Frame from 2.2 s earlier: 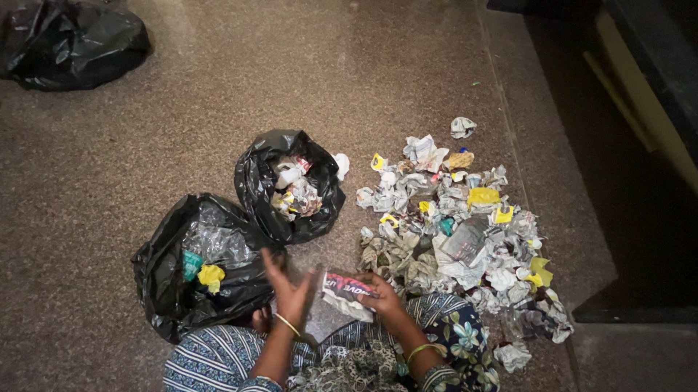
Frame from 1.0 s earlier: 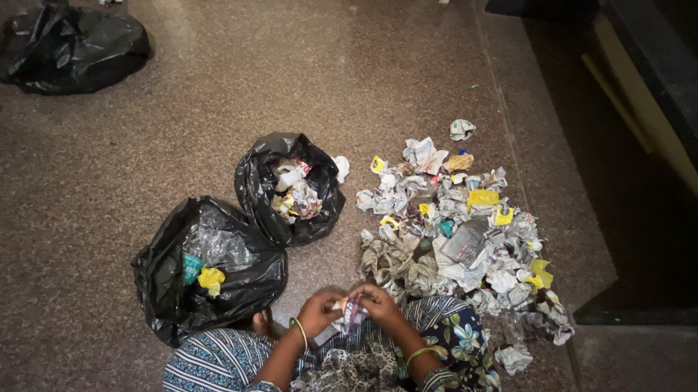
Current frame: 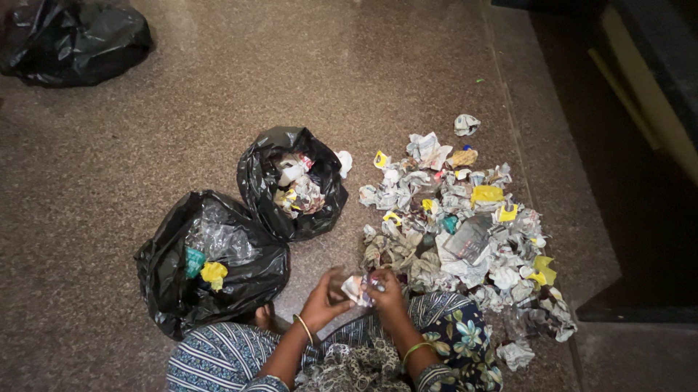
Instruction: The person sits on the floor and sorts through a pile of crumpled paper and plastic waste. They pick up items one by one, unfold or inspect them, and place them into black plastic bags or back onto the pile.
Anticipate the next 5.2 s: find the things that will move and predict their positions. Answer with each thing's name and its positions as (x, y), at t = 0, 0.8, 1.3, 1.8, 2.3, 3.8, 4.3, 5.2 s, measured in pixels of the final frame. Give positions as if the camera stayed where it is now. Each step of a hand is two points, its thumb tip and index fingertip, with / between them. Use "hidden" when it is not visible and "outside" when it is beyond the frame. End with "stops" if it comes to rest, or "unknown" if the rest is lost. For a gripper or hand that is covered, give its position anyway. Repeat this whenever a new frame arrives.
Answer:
red and white printed paper scrap: (359, 289) (351, 301) (343, 293) (346, 295) (349, 287) (351, 286) (350, 287) (347, 296)
left hand: (351, 307)/(341, 269) (351, 307)/(349, 276) (338, 292)/(338, 280) (344, 295)/(345, 283) (346, 291)/(350, 277) (345, 288)/(347, 275) (347, 291)/(348, 284) (345, 295)/(341, 291)
right hand: (365, 287)/(370, 275) (357, 303)/(355, 293) (342, 310)/(339, 277) (347, 300)/(344, 291) (357, 289)/(355, 283) (362, 291)/(362, 288) (361, 289)/(363, 287) (355, 300)/(353, 290)

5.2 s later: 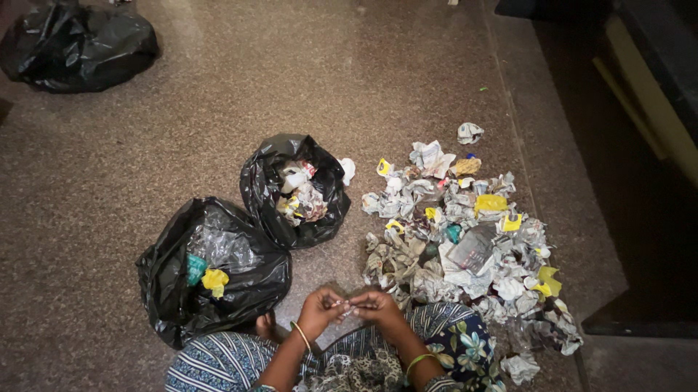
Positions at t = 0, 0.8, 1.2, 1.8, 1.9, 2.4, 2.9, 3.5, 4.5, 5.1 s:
left hand: (345, 306)/(341, 302) (352, 310)/(352, 322) (347, 308)/(346, 296) (349, 319)/(346, 308) (350, 319)/(348, 309) (356, 329)/(346, 314) (359, 314)/(355, 305) (352, 316)/(350, 307) (353, 309)/(348, 287) (354, 314)/(349, 281)
right hand: (355, 311)/(353, 302) (357, 307)/(358, 303) (356, 307)/(356, 301) (349, 315)/(352, 312) (347, 315)/(352, 311) (349, 318)/(351, 312) (354, 310)/(352, 300) (358, 307)/(361, 301) (361, 303)/(360, 293) (357, 301)/(358, 286)

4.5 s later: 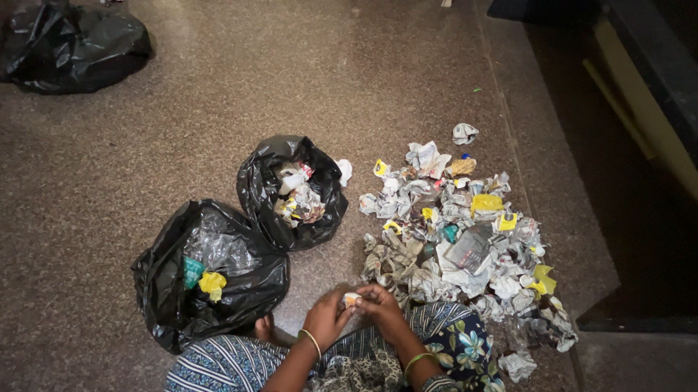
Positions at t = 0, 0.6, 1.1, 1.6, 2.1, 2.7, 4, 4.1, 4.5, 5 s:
red and white printed paper scrap: (351, 301) (351, 297) (366, 283) (381, 253) (293, 182) stops
dark grey and white newspaper piece: (467, 249) (467, 249) (467, 249) (467, 249) (467, 249) (467, 249) (473, 244) (474, 243) (399, 237) (357, 277)
left hand: (352, 309)/(347, 287) (353, 314)/(348, 281) (351, 312)/(339, 274) (350, 309)/(340, 275) (349, 307)/(340, 274) (347, 311)/(339, 276) (347, 311)/(340, 276) (347, 311)/(339, 278) (345, 311)/(339, 278) (347, 304)/(344, 278)
right hand: (360, 303)/(358, 293) (356, 302)/(357, 286) (369, 291)/(374, 276) (379, 257)/(393, 247) (344, 252)/(354, 231) (432, 263)/(437, 252) (461, 265)/(481, 253) (463, 266)/(485, 252) (413, 278)/(417, 253) (383, 294)/(375, 280)

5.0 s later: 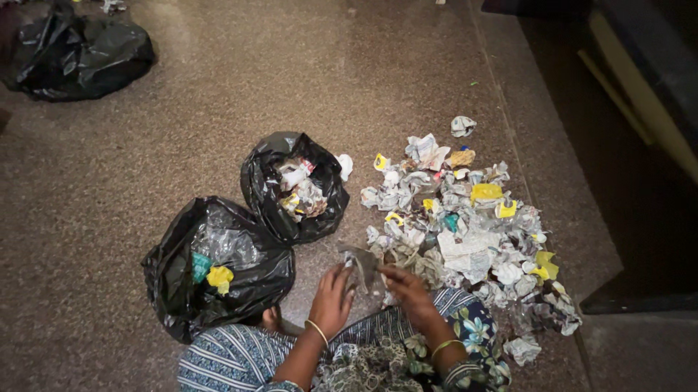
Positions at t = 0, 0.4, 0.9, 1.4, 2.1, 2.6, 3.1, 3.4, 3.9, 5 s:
dark grey and white newspaper piece: (361, 267) (359, 271) (359, 271) (358, 274) (361, 270) (359, 287) (361, 277) (361, 276) (362, 281) (357, 293)
left hand: (351, 293)/(348, 268) (365, 306)/(366, 281) (357, 308)/(363, 285) (353, 304)/(351, 272) (349, 295)/(343, 279) (355, 292)/(354, 273) (342, 283)/(331, 260) (348, 279)/(331, 254) (368, 314)/(363, 268) (353, 291)/(355, 275)
right hand: (387, 283)/(379, 270) (380, 275)/(368, 273) (382, 275)/(374, 269) (382, 278)/(375, 270) (392, 268)/(374, 271) (375, 285)/(376, 263) (376, 285)/(380, 258) (375, 286)/(376, 263) (371, 297)/(369, 268) (363, 297)/(367, 263)

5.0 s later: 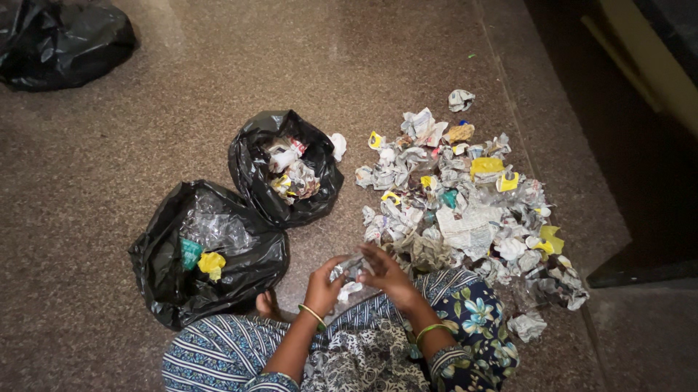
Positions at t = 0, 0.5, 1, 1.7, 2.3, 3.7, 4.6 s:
left hand: (347, 274)/(348, 258) (338, 282)/(351, 273) (346, 281)/(350, 271) (346, 278)/(343, 261) (341, 280)/(338, 268) (355, 288)/(352, 260) (355, 291)/(347, 264)
right hand: (357, 280)/(360, 245) (361, 281)/(356, 269) (361, 279)/(362, 272) (365, 274)/(367, 266) (356, 285)/(355, 272) (361, 277)/(360, 266) (358, 282)/(361, 272)

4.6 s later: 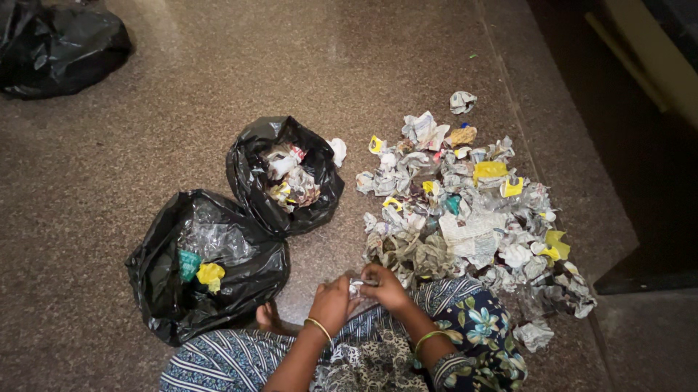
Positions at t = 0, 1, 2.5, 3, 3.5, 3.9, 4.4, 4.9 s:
dark grey and white newspaper piece: (357, 286) (352, 278) (352, 281) (349, 286) (347, 286) (347, 281) (355, 271) (360, 266)
left hand: (358, 301)/(349, 274) (345, 279)/(343, 268) (353, 286)/(352, 271) (346, 274)/(346, 281) (344, 273)/(345, 282) (337, 267)/(344, 272) (340, 268)/(348, 255) (333, 264)/(347, 253)
right hand: (361, 291)/(363, 280) (364, 278)/(362, 270) (360, 289)/(362, 279) (352, 302)/(353, 284) (352, 301)/(354, 286) (352, 298)/(353, 283) (357, 284)/(363, 258) (363, 280)/(362, 258)

